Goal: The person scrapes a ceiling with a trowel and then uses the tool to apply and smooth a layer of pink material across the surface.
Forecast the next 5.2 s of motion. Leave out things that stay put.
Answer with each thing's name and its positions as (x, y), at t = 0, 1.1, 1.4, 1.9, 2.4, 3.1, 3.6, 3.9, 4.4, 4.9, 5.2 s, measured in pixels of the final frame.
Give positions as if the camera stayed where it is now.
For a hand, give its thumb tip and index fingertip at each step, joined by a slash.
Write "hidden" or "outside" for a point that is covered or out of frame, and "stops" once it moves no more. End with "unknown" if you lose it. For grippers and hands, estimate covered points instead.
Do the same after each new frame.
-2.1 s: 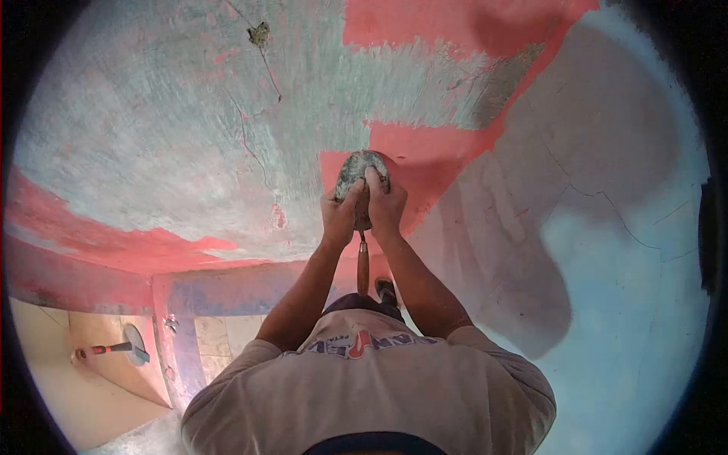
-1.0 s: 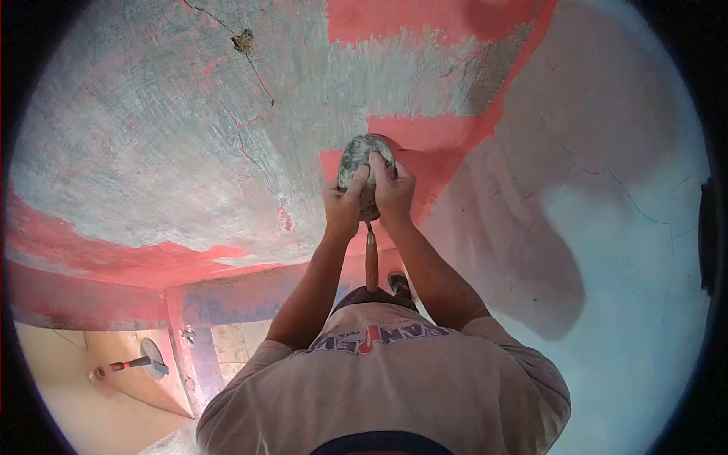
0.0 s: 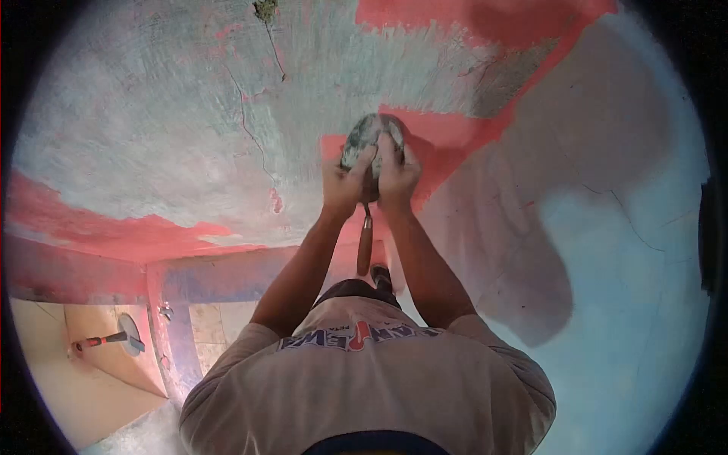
oval-bladed trowel with wooden handle: (372, 160) (372, 166) (378, 150) (378, 161) (380, 165) (381, 177) (390, 160) (394, 153) (381, 187) (383, 162) (383, 164)
left hand: (370, 153)/(370, 162) (370, 158)/(373, 162) (375, 143)/(378, 150) (376, 153)/(380, 155) (373, 156)/(374, 154) (376, 170)/(378, 170) (386, 147)/(387, 150) (391, 137)/(393, 144) (371, 173)/(380, 177) (380, 164)/(385, 171) (380, 163)/(383, 166)
right hand: (386, 138)/(381, 142) (384, 144)/(380, 146) (391, 129)/(385, 132) (389, 142)/(385, 145) (391, 145)/(387, 148) (392, 157)/(389, 160) (402, 135)/(400, 135) (411, 127)/(404, 122) (394, 178)/(391, 177) (398, 152)/(390, 158) (396, 152)/(390, 152)

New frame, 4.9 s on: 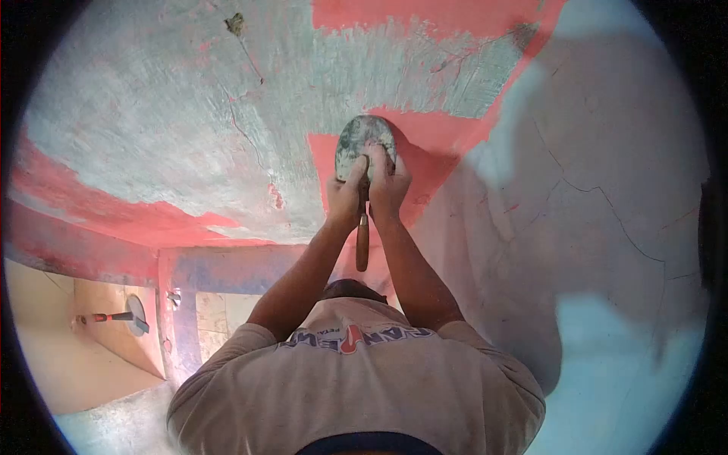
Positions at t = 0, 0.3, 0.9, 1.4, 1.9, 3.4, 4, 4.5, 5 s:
oval-bladed trowel with wooden handle: (365, 160) (365, 163) (362, 176) (361, 164) (360, 143) (362, 172) (368, 151) (369, 149) (366, 168)
left hand: (361, 162)/(368, 170) (360, 160)/(365, 164) (357, 174)/(360, 170) (356, 166)/(359, 163) (357, 141)/(362, 142) (359, 168)/(364, 175) (366, 153)/(370, 166) (368, 151)/(371, 160) (361, 167)/(365, 167)
right hand: (379, 150)/(374, 157) (377, 150)/(374, 151) (374, 162)/(370, 170) (373, 151)/(369, 154) (376, 129)/(370, 138) (376, 156)/(372, 160) (387, 136)/(379, 145) (387, 134)/(380, 138) (379, 153)/(378, 158)

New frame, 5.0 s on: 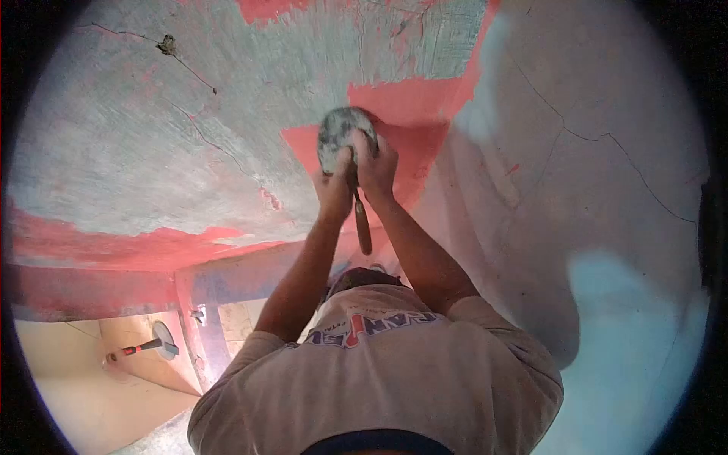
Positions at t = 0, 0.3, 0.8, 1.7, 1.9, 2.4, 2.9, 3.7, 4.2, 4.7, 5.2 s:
oval-bladed trowel with wooden handle: (349, 152) (350, 145) (357, 153) (356, 160) (357, 147) (356, 144) (355, 155) (355, 160) (363, 153) (362, 124) (365, 152)
left hand: (344, 153)/(349, 152) (346, 147)/(351, 146) (353, 156)/(362, 156) (356, 160)/(365, 162) (352, 150)/(362, 150) (353, 149)/(362, 155) (353, 154)/(358, 158) (351, 159)/(360, 161) (360, 156)/(370, 157) (360, 131)/(369, 137) (363, 153)/(374, 157)
right hand: (358, 135)/(360, 140) (360, 131)/(363, 146) (368, 135)/(367, 142) (371, 139)/(367, 148) (371, 129)/(367, 141) (368, 127)/(367, 139) (367, 137)/(365, 148) (366, 140)/(365, 151) (376, 132)/(375, 146) (376, 101)/(371, 113) (379, 131)/(376, 137)

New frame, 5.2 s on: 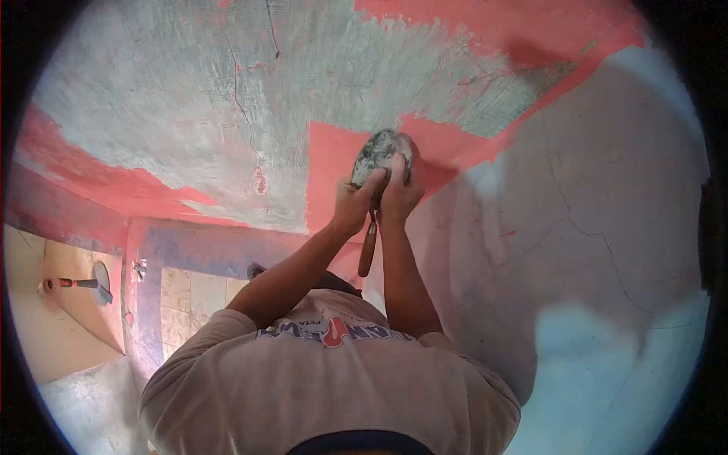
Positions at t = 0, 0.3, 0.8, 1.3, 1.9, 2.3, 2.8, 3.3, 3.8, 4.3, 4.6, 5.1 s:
oval-bladed trowel with wooden handle: (379, 172) (390, 154) (386, 169) (383, 180) (396, 158) (395, 167) (390, 172) (388, 178) (390, 162) (395, 150) (380, 189) (387, 180)
left hand: (378, 173)/(386, 180) (385, 160)/(391, 169) (384, 170)/(388, 176) (379, 180)/(384, 178) (392, 159)/(398, 167) (393, 170)/(397, 172) (385, 171)/(390, 174) (388, 171)/(391, 177) (387, 162)/(391, 170) (385, 154)/(392, 155) (376, 185)/(383, 185) (380, 170)/(381, 167)
right hand: (400, 158)/(393, 162) (410, 144)/(401, 155) (403, 156)/(399, 165) (401, 166)/(394, 175) (414, 148)/(405, 164) (410, 155)/(403, 164) (407, 157)/(399, 171) (404, 159)/(400, 168) (405, 149)/(399, 162) (412, 141)/(408, 147) (387, 221)/(389, 209) (404, 165)/(399, 166)

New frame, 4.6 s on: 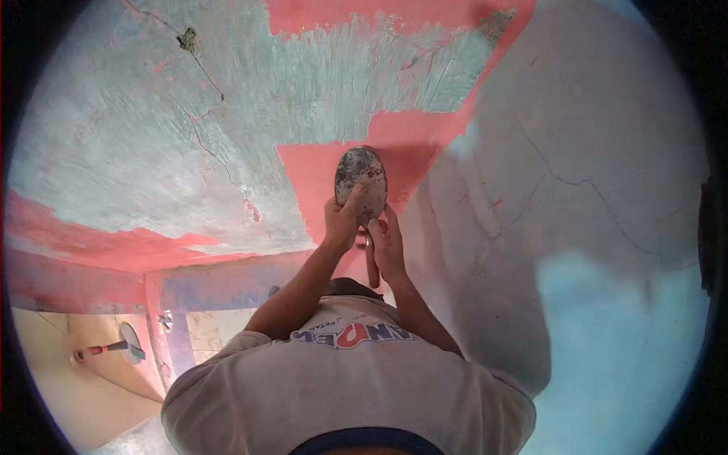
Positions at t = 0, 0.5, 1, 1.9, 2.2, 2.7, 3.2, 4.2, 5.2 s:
oval-bladed trowel with wooden handle: (362, 191) (365, 181) (368, 179) (368, 167) (370, 146) (365, 179) (369, 169) (373, 176) (372, 176)
left hand: (356, 188)/(364, 186) (354, 173)/(356, 169) (361, 171)/(367, 172) (365, 161)/(369, 162) (363, 143)/(368, 143) (361, 170)/(365, 171) (367, 157)/(368, 152) (369, 167)/(372, 170) (368, 168)/(371, 174)
right hand: (375, 220)/(376, 207) (377, 161)/(374, 164) (377, 157)/(375, 157) (381, 145)/(380, 156) (384, 128)/(382, 136) (377, 151)/(378, 163) (379, 145)/(381, 156) (383, 150)/(381, 158) (382, 152)/(381, 159)

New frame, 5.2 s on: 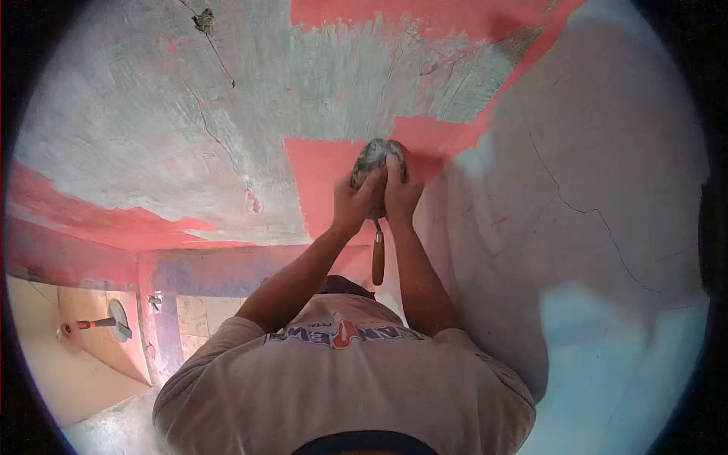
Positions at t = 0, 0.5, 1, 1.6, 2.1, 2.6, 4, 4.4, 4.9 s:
oval-bladed trowel with wooden handle: (379, 180) (385, 163) (388, 163) (382, 181) (389, 174) (386, 181) (389, 178) (389, 180) (397, 174)
left hand: (376, 171)/(378, 177) (381, 158)/(384, 163) (385, 160)/(387, 165) (382, 174)/(382, 175) (384, 168)/(385, 174) (384, 171)/(384, 171) (389, 166)/(388, 168) (386, 171)/(385, 175) (395, 168)/(395, 172)
right hand: (392, 156)/(390, 163) (400, 141)/(397, 153) (403, 140)/(398, 145) (397, 156)/(394, 157) (402, 151)/(399, 154) (400, 157)/(395, 161) (403, 155)/(399, 163) (402, 156)/(402, 156) (409, 153)/(407, 153)

